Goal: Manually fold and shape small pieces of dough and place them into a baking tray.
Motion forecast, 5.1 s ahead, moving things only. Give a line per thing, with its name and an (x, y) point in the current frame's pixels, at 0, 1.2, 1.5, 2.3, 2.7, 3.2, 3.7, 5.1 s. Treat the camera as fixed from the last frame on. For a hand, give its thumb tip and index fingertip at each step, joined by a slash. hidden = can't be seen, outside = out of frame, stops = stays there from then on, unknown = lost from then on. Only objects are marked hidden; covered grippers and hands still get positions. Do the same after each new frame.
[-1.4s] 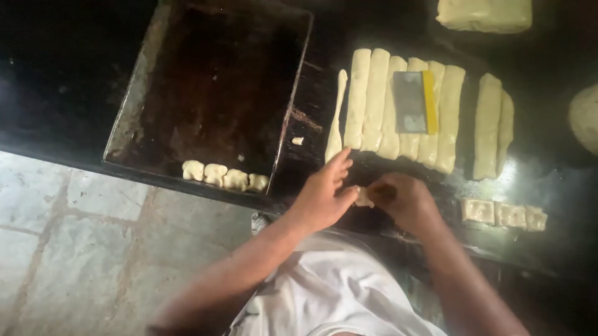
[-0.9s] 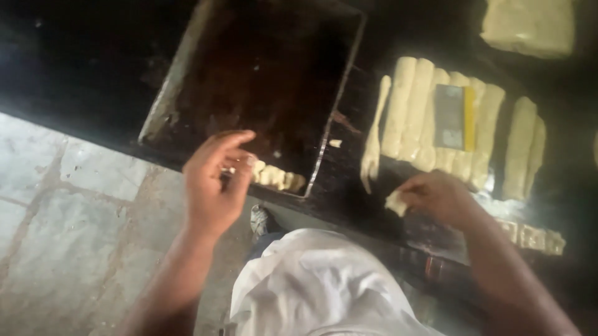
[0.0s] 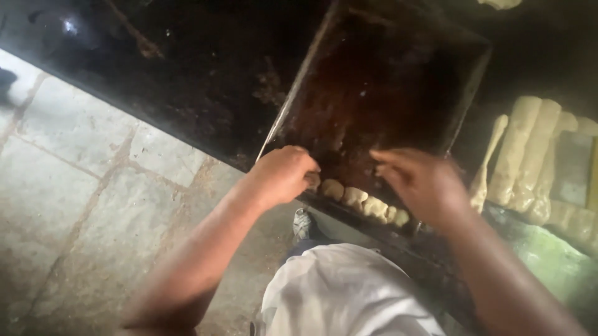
small dough piece: outside outside outside (426, 179) (442, 164) (479, 205) (502, 223) (483, 232)
left hand: (313, 181)/(315, 176) (315, 168)/(296, 125) (333, 164)/(320, 122) (438, 192)/(442, 181) (444, 170)/(450, 162) (511, 228)/(501, 217) (517, 221)/(523, 217) (487, 239)/(482, 194)
right hand: (382, 169)/(375, 152) outside outside (445, 216)/(450, 210) (441, 232)/(435, 227) (508, 213)/(499, 206) (512, 246)/(521, 238) (493, 235)/(489, 219)

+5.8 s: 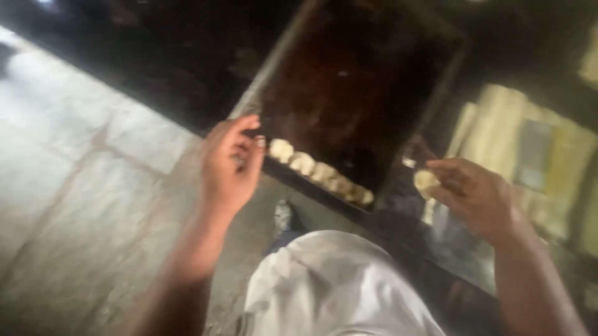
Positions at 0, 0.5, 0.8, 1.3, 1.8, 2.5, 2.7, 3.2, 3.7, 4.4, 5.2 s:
small dough piece: (426, 182) (256, 136) (237, 130) (217, 124) (276, 142) stops
small dough piece: outside outside outside outside outside (560, 279) (560, 287) (537, 264) (521, 232) (437, 173) (444, 197)
left hand: (258, 140)/(254, 119) (249, 143)/(251, 128) (260, 140)/(262, 143) (214, 106)/(214, 116) (464, 233)/(480, 212) (494, 256)/(494, 249) (492, 257)/(498, 249) (491, 261)/(508, 226) (481, 230)/(479, 215) (425, 172)/(425, 166) (421, 205)/(426, 192)
right hand: (430, 188)/(429, 168) (272, 144)/(275, 129) (398, 142)/(394, 132) (581, 292)/(584, 281) (561, 310)/(572, 301) (486, 276)/(503, 273) (493, 266)/(501, 264) (492, 249)/(498, 240) (483, 252)/(498, 265) (446, 257)/(446, 240) (449, 194)/(450, 180)

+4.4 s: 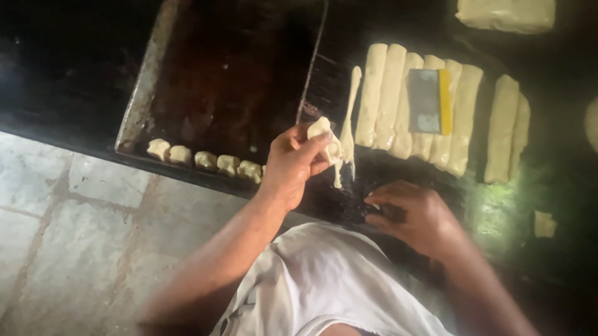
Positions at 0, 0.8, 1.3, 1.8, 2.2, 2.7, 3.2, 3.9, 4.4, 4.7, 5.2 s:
small dough piece: (323, 138) (339, 159) (297, 161) (296, 166) (291, 163) (283, 159) stops
small dough piece: (545, 224) (545, 224) (545, 224) (545, 224) (545, 224) (545, 245) (316, 146) (343, 137) (392, 160) (403, 167) (408, 182)
left hand: (328, 140)/(331, 134) (335, 172)/(341, 158) (267, 147)/(265, 124) (291, 167)/(302, 158) (280, 153)/(284, 145) (359, 191)/(360, 172) (312, 154)/(315, 137) (344, 135)/(348, 129) (389, 176)/(394, 169) (399, 179)/(400, 184) (391, 171)/(399, 164)
right hand: (377, 214)/(372, 198) (351, 153)/(346, 140) (307, 159)/(305, 150) (385, 177)/(380, 165) (455, 217)/(454, 207) (530, 248)/(540, 242) (348, 174)/(349, 160) (353, 213)/(348, 211) (395, 169)/(397, 146) (404, 183)/(410, 175) (411, 190)/(410, 184)

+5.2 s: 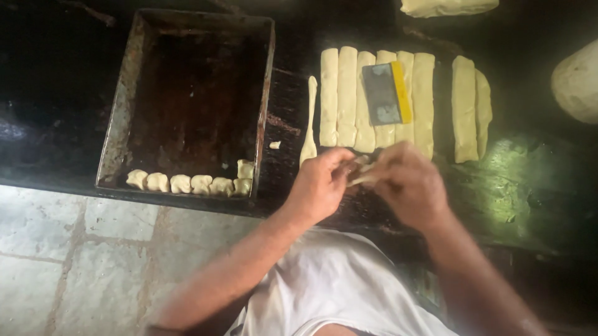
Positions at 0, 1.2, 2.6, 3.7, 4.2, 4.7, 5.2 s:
small dough piece: (361, 174) (357, 164) (326, 180) (256, 152) (266, 148) (277, 142) (277, 142)
long dough strip: (423, 105) (423, 105) (423, 105) (423, 105) (431, 108) (492, 195) (466, 190)
left hand: (348, 166)/(354, 158) (357, 174)/(346, 141) (217, 166)/(211, 142) (255, 151)/(260, 145) (287, 133)/(287, 110) (430, 172)/(451, 160) (397, 175)/(391, 167)
right hand: (372, 181)/(367, 175) (367, 165)/(370, 163) (335, 178)/(335, 170) (411, 160)/(408, 151) (432, 66)/(437, 51) (529, 212)/(524, 190) (557, 211)/(555, 201)

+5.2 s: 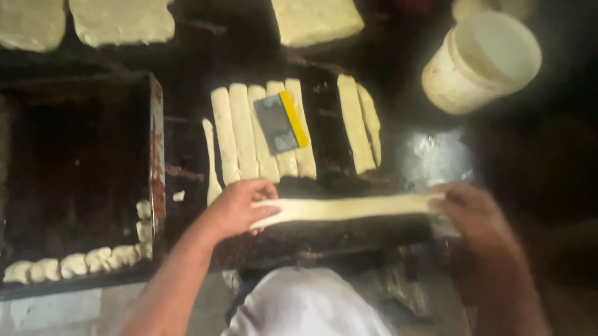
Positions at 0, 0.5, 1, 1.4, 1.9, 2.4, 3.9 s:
long dough strip: (348, 208) (359, 191) (356, 193) (349, 193) (336, 193) (336, 198) hidden
dough scraper with yellow handle: (280, 122) (280, 122) (280, 122) (280, 122) (280, 122) (280, 122) (419, 178)
left hand: (279, 210)/(274, 202) (304, 210)/(295, 179) (286, 206)/(289, 197) (276, 207)/(280, 201) (255, 212)/(250, 206) (185, 215)/(179, 203) (252, 221)/(258, 212)
right hand: (435, 204)/(433, 194) (429, 195)/(439, 177) (370, 211)/(369, 189) (338, 216)/(332, 191) (279, 237)/(266, 210) (282, 153)/(290, 128) (424, 192)/(431, 184)

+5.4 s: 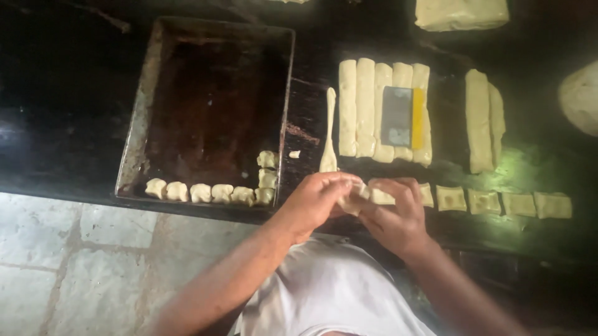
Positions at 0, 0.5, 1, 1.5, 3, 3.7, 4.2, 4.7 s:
small dough piece: (353, 197) (377, 187) (325, 176) (267, 151) (273, 140) stops
small dough piece: (381, 195) (381, 195) hidden hidden (353, 197) (343, 181) (300, 154) (339, 147)
left hand: (348, 186)/(361, 185) (369, 197)/(356, 190) (328, 184)/(335, 173) (242, 173)/(246, 158) (347, 184)/(351, 183) (343, 191)/(348, 179) (298, 157)/(298, 144) (343, 152)/(343, 143)
right hand: (357, 209)/(358, 195) (381, 188)/(379, 178) (342, 195)/(342, 187) (283, 154)/(284, 145) (353, 217)/(365, 200) (352, 185)/(353, 180) (337, 178)/(340, 172) (365, 223)/(362, 219)

